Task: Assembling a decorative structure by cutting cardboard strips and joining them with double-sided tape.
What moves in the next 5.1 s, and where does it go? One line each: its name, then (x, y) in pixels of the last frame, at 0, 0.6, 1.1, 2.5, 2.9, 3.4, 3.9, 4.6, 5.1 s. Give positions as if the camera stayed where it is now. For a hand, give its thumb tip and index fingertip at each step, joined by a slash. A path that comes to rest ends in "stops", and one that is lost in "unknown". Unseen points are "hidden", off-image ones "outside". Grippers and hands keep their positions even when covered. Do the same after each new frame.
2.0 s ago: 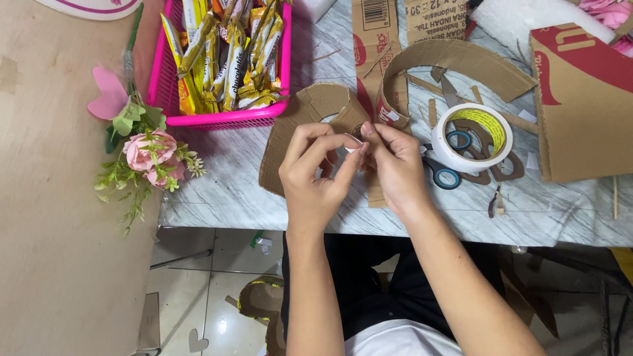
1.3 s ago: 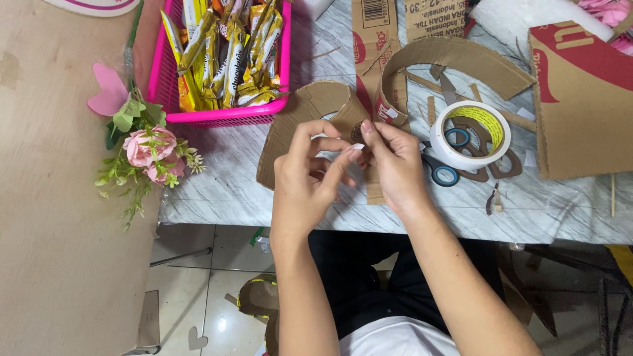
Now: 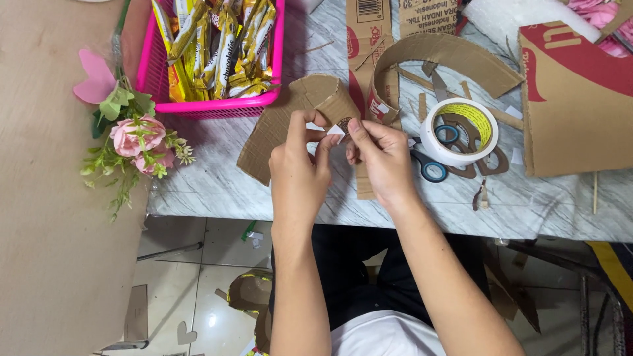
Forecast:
curved cardboard strip with dark brown print: (280, 109) (283, 108) (282, 107) (284, 106) (284, 107) (283, 107) (288, 104) (287, 102) (289, 96)
left hand: (333, 136)/(322, 127) (335, 137)/(315, 140) (333, 136)/(312, 141) (336, 135)/(315, 144) (337, 135)/(314, 146) (340, 132)/(313, 147) (347, 123)/(341, 142) (346, 124)/(345, 133) (344, 122)/(347, 139)
right hand: (354, 122)/(344, 129) (351, 122)/(343, 127) (352, 122)/(343, 126) (352, 120)/(342, 133) (351, 121)/(343, 138) (354, 121)/(343, 135) (360, 119)/(347, 130) (356, 126)/(348, 128) (374, 118)/(412, 78)

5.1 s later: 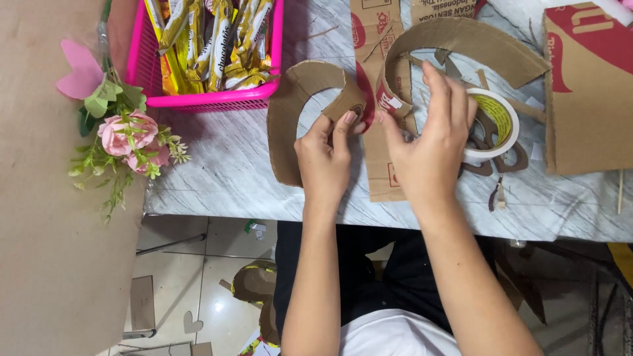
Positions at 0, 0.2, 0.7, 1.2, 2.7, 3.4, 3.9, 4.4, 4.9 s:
curved cardboard strip with red print: (440, 33) (438, 29) (426, 38) (389, 60) (394, 48) (393, 47) (394, 48) (395, 44) (398, 43)
small white tape backing piece: (395, 103) (395, 96) (423, 83) (416, 107) (414, 111) stops
left hand: (349, 115)/(352, 133) (349, 117)/(353, 120) (347, 117)/(346, 102) (393, 125)/(374, 73) (402, 120)/(398, 106) (403, 121)/(395, 109) stops
right hand: (382, 110)/(426, 66) (401, 96)/(397, 85) (427, 77)/(427, 68) (419, 111)/(412, 82) (407, 112)/(410, 102) (407, 114)/(406, 105) (408, 110)/(408, 102) (414, 111)/(408, 95) (411, 108)/(412, 85)

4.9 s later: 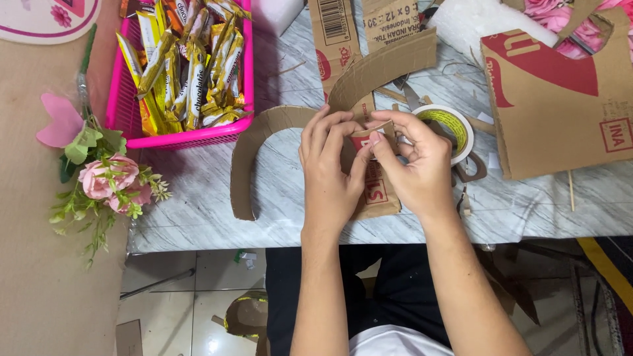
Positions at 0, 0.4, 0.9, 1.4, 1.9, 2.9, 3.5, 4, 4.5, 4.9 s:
curved cardboard strip with dark brown print: (256, 128) (256, 128) (256, 128) (256, 128) (256, 128) (237, 146) (232, 145) stops
small white tape backing piece: (377, 134) (379, 133) (395, 134) (383, 121) stops
left hand: (373, 145)/(361, 133) (374, 142)/(361, 132) (372, 146)/(354, 135) (358, 146)/(310, 108) (335, 147)/(312, 116) (279, 142)/(275, 123) (277, 145)/(276, 134) stops
right hand: (374, 133)/(372, 113) (382, 134)/(390, 132) (400, 137)/(404, 138) (418, 116)/(405, 92) (355, 150)/(352, 137) (301, 144)/(298, 158) (297, 144)/(300, 150) (301, 146)/(299, 155) (299, 144)/(299, 159) (295, 143)/(294, 158)

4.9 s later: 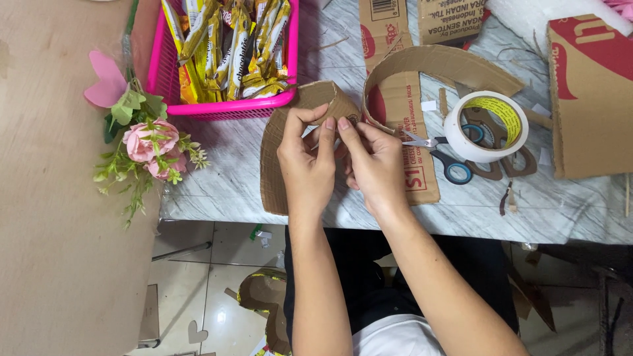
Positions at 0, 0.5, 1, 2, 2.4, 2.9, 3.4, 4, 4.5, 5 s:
curved cardboard strip with dark brown print: (280, 117) (281, 116) (277, 119) (264, 126) (266, 124) (265, 125) (269, 125) (271, 122) (273, 121) (276, 118)
small white tape backing piece: (344, 128) (345, 128) (343, 130) (340, 132) (340, 132) (339, 133) (345, 134) (342, 134) (362, 136) (481, 59)
left hand: (325, 122)/(324, 113) (325, 123)/(325, 114) (326, 123)/(321, 116) (324, 124)/(318, 116) (324, 125)/(319, 116) (327, 127)/(322, 121) (333, 128)/(330, 123) (329, 129)/(326, 127) (328, 126)/(325, 128) (342, 126)/(335, 121)
right hand: (340, 121)/(335, 137) (341, 132)/(336, 133) (342, 134)/(342, 148) (340, 138)/(343, 144) (332, 139)/(343, 143) (337, 139)/(342, 151) (348, 139)/(349, 144) (342, 139)/(343, 146) (366, 142)/(362, 154) (456, 108)/(497, 52)

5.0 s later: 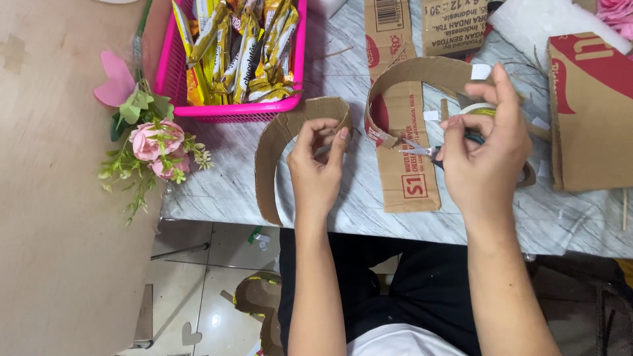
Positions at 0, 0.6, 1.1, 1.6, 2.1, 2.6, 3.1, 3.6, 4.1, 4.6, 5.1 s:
curved cardboard strip with dark brown print: (280, 123) (286, 124) (285, 125) (281, 125) (280, 131) (285, 133) (288, 133) (289, 131) (288, 130) stops
curved cardboard strip with red print: (419, 69) (419, 71) (418, 69) (419, 69) (418, 67) (419, 67) (419, 66) (422, 65) (420, 64) (421, 64) (447, 56)
small white tape backing piece: (481, 71) (456, 109) stops
left hand: (344, 132)/(337, 127) (353, 134)/(348, 133) (358, 136)/(354, 141) (346, 136)/(346, 142) (357, 136)/(356, 137) (357, 138)/(358, 137) (357, 138)/(359, 139) (355, 136)/(358, 139) (354, 134)/(357, 137) (354, 135)/(358, 137) (350, 132)/(365, 124)
right hand: (456, 118)/(497, 65) (385, 144)/(380, 139) (369, 142)/(367, 140) (376, 135)/(375, 135) (366, 137)/(363, 138) (367, 138)/(362, 138) (369, 136)/(361, 137) (368, 136)/(362, 134) (367, 133)/(360, 133) (366, 134)/(359, 129) (373, 125)/(377, 122)

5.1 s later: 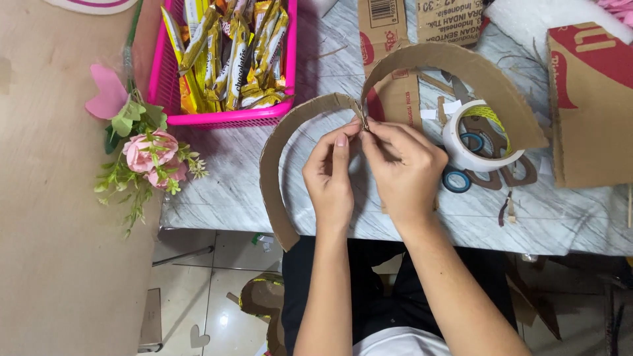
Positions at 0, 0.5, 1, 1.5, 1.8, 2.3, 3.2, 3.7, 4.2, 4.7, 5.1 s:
curved cardboard strip with dark brown print: (277, 133) (279, 166) (347, 182) (355, 210) (353, 217) (335, 181) (332, 176) (326, 129) (318, 116) (309, 115) (303, 114)
curved cardboard strip with red print: (440, 55) (478, 49) (455, 41) (445, 59) (427, 64) (408, 41) (414, 50) (398, 29) (402, 29) (400, 34) (413, 85)
left hand: (343, 136)/(358, 128) (370, 119)/(384, 110) (368, 116)/(375, 110) (360, 138)/(361, 130) (359, 153)/(358, 139) (359, 128)/(350, 110) (326, 125)/(336, 94) (371, 166)/(355, 128) (365, 142)/(331, 123) (415, 147)/(394, 124) (401, 147)/(391, 150)
right hand: (366, 129)/(370, 126) (393, 117)/(395, 129) (397, 110)/(421, 93) (399, 116)/(409, 120) (384, 128)/(396, 132) (367, 114)/(368, 86) (470, 76)/(469, 45) (415, 110)/(417, 79) (407, 153)/(416, 131) (416, 149)/(401, 122) (329, 58)/(323, 11)

